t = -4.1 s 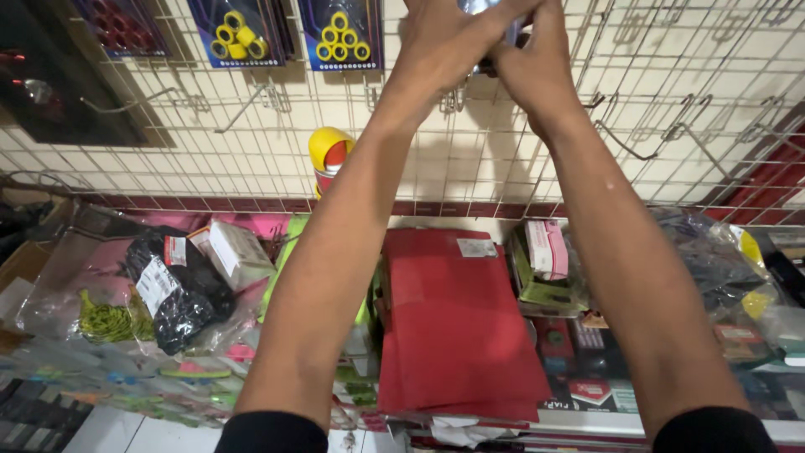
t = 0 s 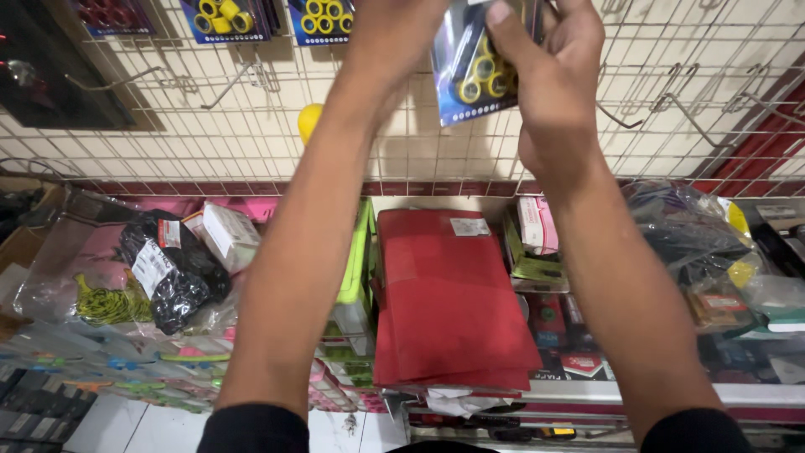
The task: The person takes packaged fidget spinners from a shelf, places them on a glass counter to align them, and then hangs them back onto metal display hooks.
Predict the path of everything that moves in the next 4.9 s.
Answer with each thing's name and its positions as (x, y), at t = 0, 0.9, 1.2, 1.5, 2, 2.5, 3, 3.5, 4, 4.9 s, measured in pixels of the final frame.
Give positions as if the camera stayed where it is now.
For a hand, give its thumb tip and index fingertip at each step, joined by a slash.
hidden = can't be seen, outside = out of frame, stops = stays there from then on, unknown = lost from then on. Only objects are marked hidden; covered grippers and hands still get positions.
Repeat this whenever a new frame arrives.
blister pack of yellow rings: (481, 53) (342, 280) (298, 318) (278, 341) (287, 390) outside outside outside outside hidden
left hand: outside (337, 300)/(342, 290) (291, 333)/(297, 320) (274, 358)/(281, 347) (284, 408)/(286, 388) outside outside outside outside unknown
right hand: (499, 7)/outside (353, 296)/(358, 262) (312, 328)/(312, 301) (290, 351)/(289, 325) (303, 399)/(291, 365) outside outside outside outside unknown

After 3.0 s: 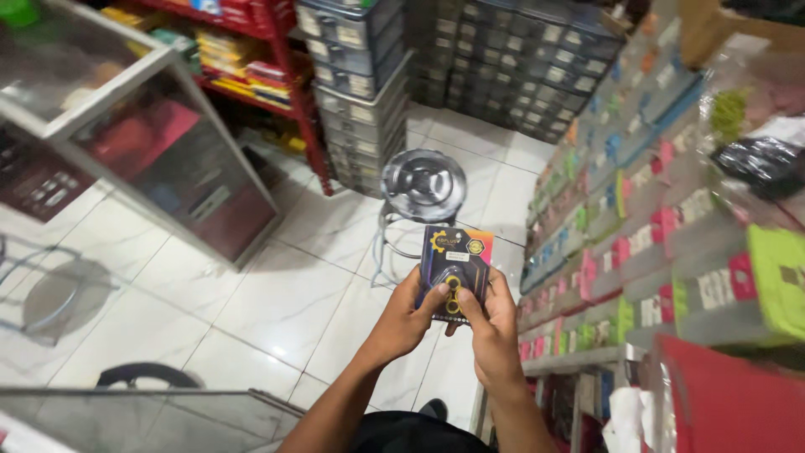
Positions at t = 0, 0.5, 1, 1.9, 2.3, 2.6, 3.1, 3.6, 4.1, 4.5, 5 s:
blister pack of yellow rings: (454, 273) (269, 356) outside outside outside outside outside hidden hidden hidden hidden
left hand: (447, 283)/(452, 277) (264, 379)/(274, 364) outside outside outside outside unknown
right hand: (463, 289)/(467, 267) (280, 371)/(281, 342) outside outside outside outside outside unknown

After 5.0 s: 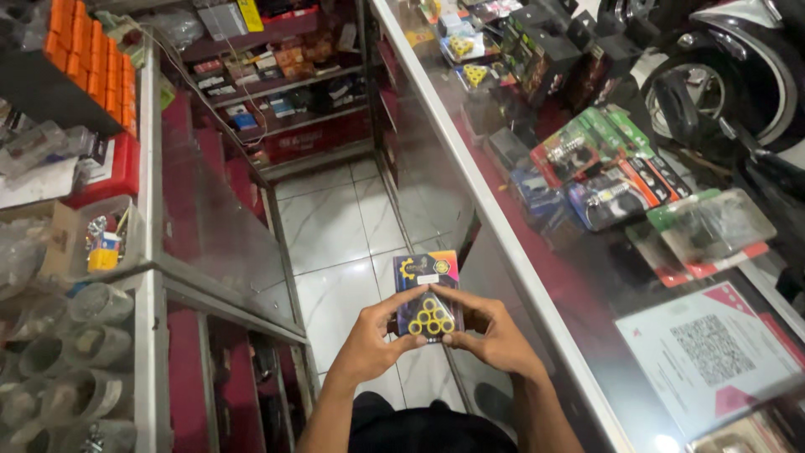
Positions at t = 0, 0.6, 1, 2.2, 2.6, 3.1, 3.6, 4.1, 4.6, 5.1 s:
blister pack of yellow rings: (426, 296) (397, 226) (358, 200) (332, 108) (368, 80) (401, 69) (413, 46) (430, 42) (454, 59) (456, 63)
left hand: (428, 342)/(428, 289) (382, 254)/(385, 214) (335, 222)/(343, 183) (308, 110)/(298, 63) (344, 77)/(342, 34) (374, 57)/(384, 21) (383, 28)/outside (403, 29)/outside (432, 42)/outside (435, 49)/(461, 11)
right hand: (442, 341)/(432, 288) (395, 255)/(394, 213) (348, 225)/(352, 185) (322, 119)/(349, 73) (357, 90)/(390, 52) (387, 76)/(425, 45) (393, 50)/(437, 24) (410, 39)/(451, 22) (439, 62)/(472, 43) (441, 59)/(480, 38)

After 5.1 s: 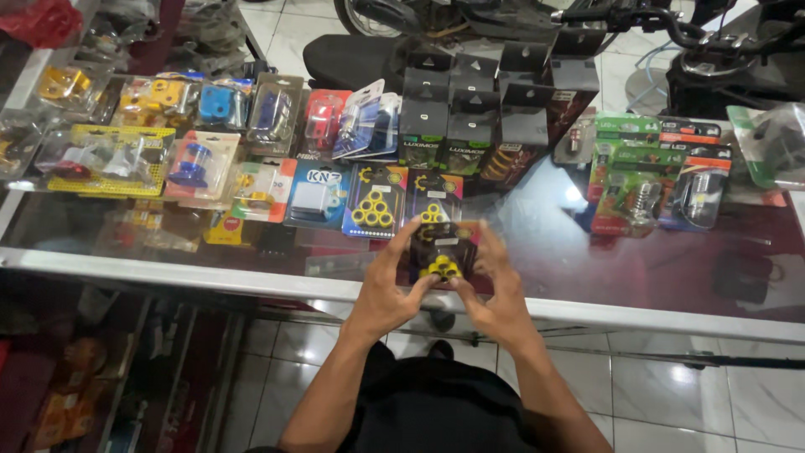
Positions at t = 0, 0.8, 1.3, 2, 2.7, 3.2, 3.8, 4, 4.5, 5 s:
blister pack of yellow rings: (444, 253) (437, 208) (437, 207) (435, 211) (435, 211) hidden hidden hidden hidden hidden
left hand: (435, 281)/(415, 215) (390, 235)/(390, 202) (391, 240)/(390, 207) (415, 264)/(423, 233) (605, 427)/(643, 411) outside outside outside outside outside
right hand: (453, 280)/(486, 219) (451, 215)/(462, 194) (452, 212)/(459, 192) (470, 251)/(487, 229) (640, 451)/(667, 433) outside outside outside outside outside

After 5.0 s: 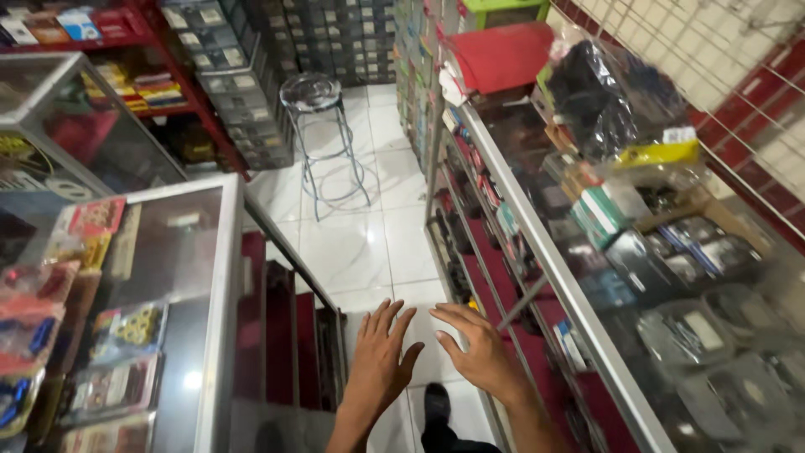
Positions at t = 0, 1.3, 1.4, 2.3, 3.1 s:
left hand: (419, 345)/(411, 308) (446, 142)/(443, 112) (439, 128)/(436, 97) (395, 68)/(395, 46) (440, 6)/outside
right hand: (436, 333)/(431, 309) (459, 136)/(459, 118) (454, 121)/(454, 103) (408, 62)/(410, 46) (447, 0)/outside

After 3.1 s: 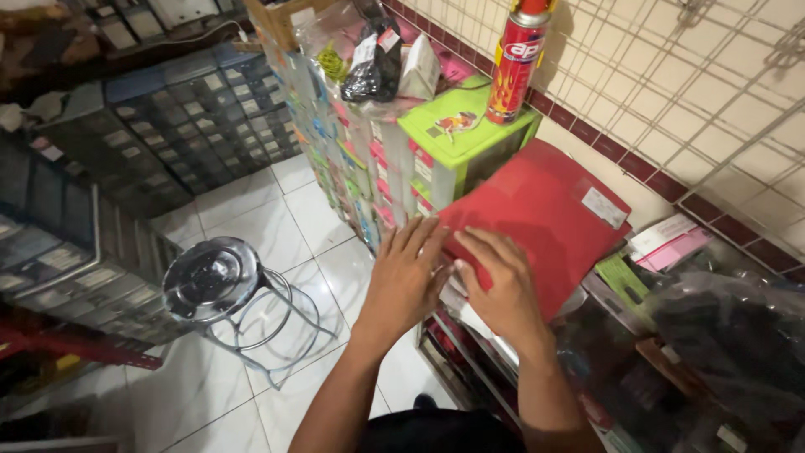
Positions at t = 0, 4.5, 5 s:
right hand: (461, 265)/(460, 234) outside outside

